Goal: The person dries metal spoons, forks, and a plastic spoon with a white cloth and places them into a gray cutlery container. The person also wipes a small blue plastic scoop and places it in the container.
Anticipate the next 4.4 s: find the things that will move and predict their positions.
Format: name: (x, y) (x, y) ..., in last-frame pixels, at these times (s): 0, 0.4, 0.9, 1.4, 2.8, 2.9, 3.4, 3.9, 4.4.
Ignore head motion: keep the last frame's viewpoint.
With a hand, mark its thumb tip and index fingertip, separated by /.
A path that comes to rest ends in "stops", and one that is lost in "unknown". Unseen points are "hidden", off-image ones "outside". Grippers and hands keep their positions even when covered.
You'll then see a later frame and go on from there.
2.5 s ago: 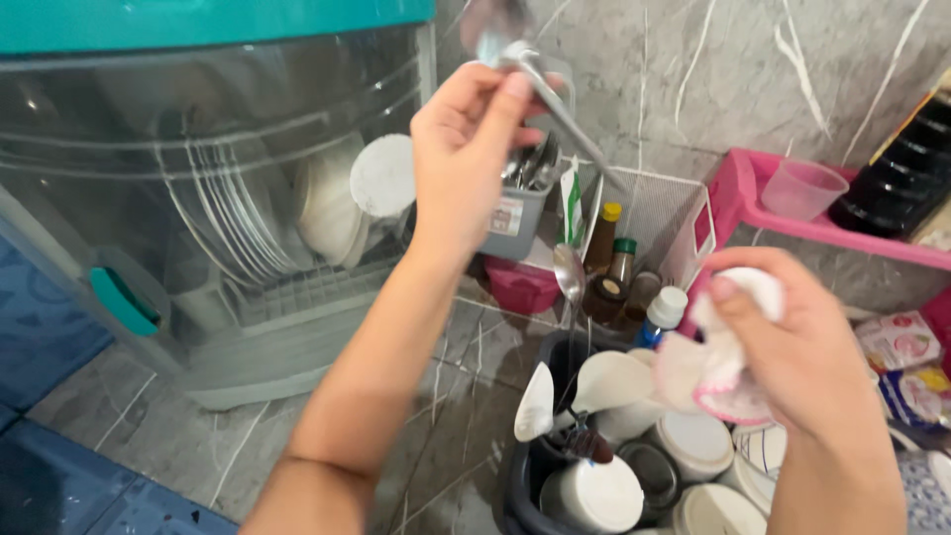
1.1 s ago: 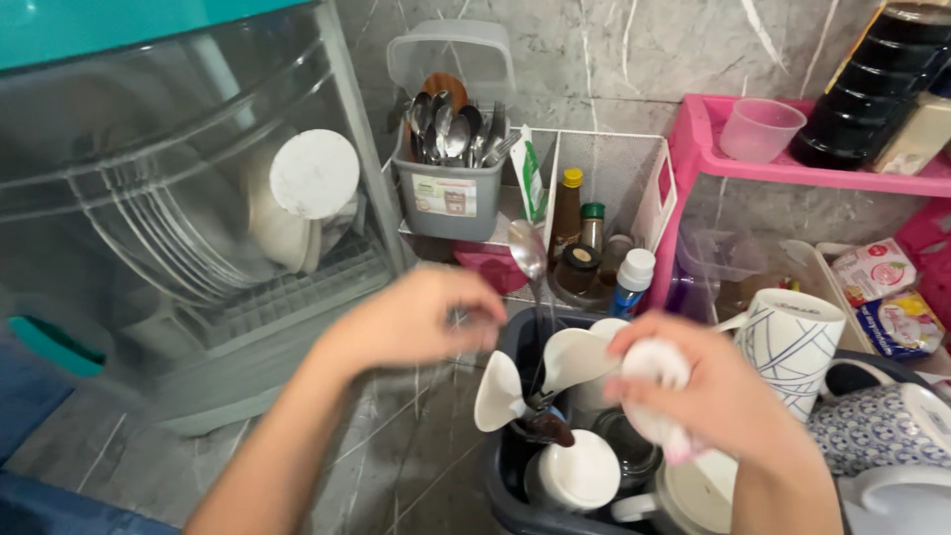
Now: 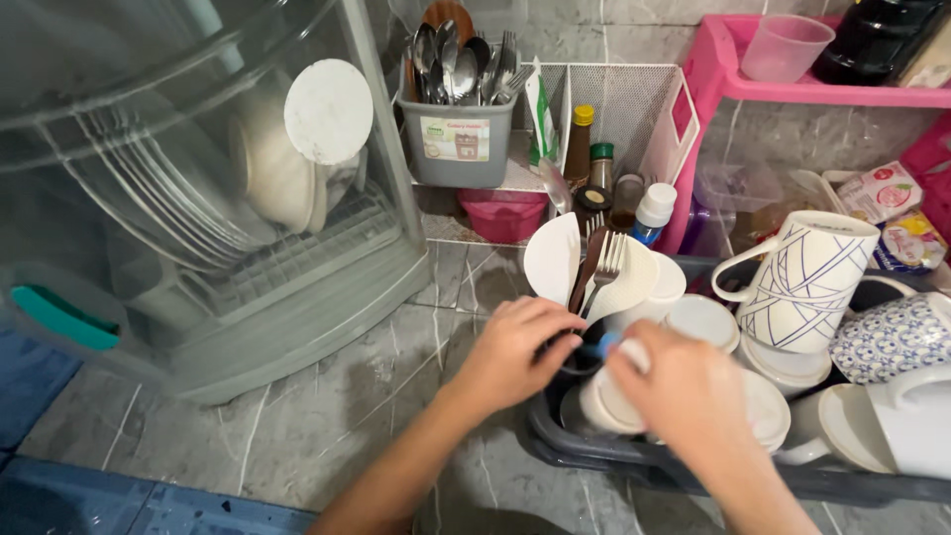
white cloth with pink trim: (632, 357) (733, 332) (716, 322) (704, 320) (694, 319) (702, 310) (702, 323) (740, 348) (694, 346)
small blue plastic spoon: (602, 345) (649, 319) (661, 320) (663, 332) (668, 319) (695, 290) (679, 311) (702, 318) (682, 312)
left hand: (574, 343)/(577, 323) (639, 345)/(639, 328) (642, 359)/(633, 384) (639, 348)/(632, 391) (644, 341)/(639, 330) (644, 335)/(636, 332) (649, 338)/(649, 335) (664, 346)/(664, 340) (650, 344)/(650, 336)
right hand: (608, 350)/(629, 343) (697, 310)/(700, 287) (716, 326)/(723, 294) (713, 336)/(701, 303) (704, 351)/(688, 298) (686, 364)/(665, 312) (700, 359)/(691, 309) (737, 353)/(742, 316) (708, 368)/(693, 327)

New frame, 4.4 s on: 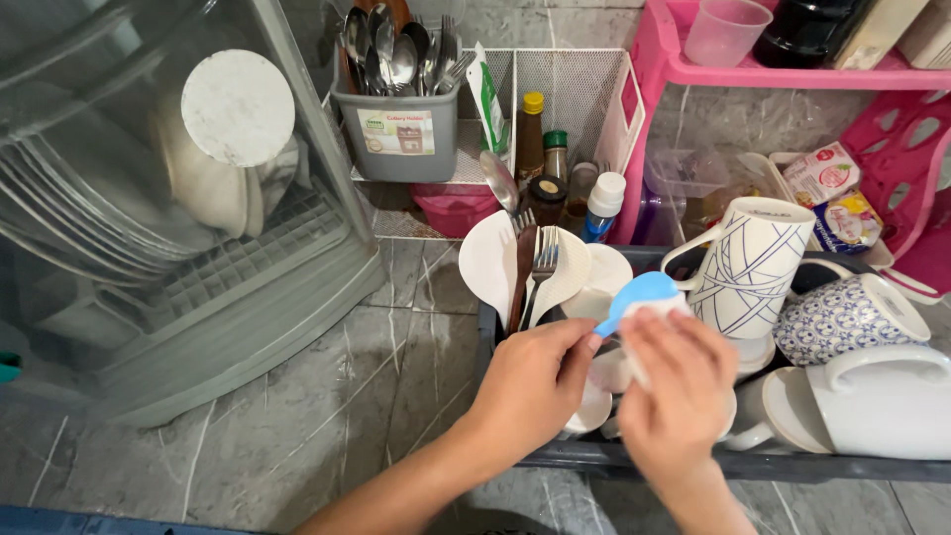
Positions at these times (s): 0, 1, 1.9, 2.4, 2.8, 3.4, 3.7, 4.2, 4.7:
white cloth with pink trim: (639, 342) (704, 337) (673, 340) (607, 419) (609, 448) (597, 441) (596, 371) (620, 288) (646, 297)
small blue plastic spoon: (627, 306) (643, 327) (667, 296) (646, 291) (602, 259) (618, 298) (387, 89) (381, 5) (388, 71)
left hand: (595, 342)/(597, 332) (611, 359)/(616, 342) (620, 338)/(633, 325) (628, 333)/(645, 323) (596, 268)/(614, 283) (603, 276)/(604, 283) (368, 97)/(365, 71) (368, 11)/outside (376, 50)/(370, 40)
right hand: (654, 362)/(637, 322) (711, 335)/(715, 297) (645, 371)/(624, 334) (636, 347)/(607, 328) (668, 342)/(605, 374) (661, 354)/(596, 389) (620, 304)/(590, 303) (642, 216)/(614, 205) (688, 230)/(661, 212)

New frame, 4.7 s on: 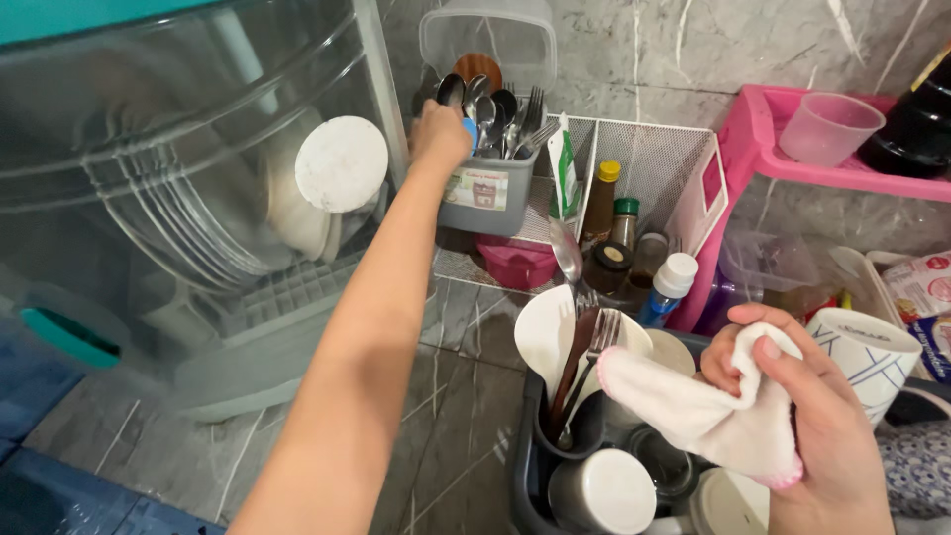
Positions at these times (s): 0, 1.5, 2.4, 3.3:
white cloth with pink trim: (710, 409) (746, 470) (848, 444) (843, 424)
small blue plastic spoon: (468, 135) (455, 159) stops
wide white plastic rice paddle: (544, 336) (594, 178) (799, 414) (766, 418)
left hand: (461, 115)/(457, 105) (569, 255)/(570, 237) (745, 474)/(726, 462) (698, 508)/(719, 474)
right hand: (766, 347)/(735, 319) (800, 459)/(843, 409) (825, 461)/(814, 419) (787, 462)/(779, 405)

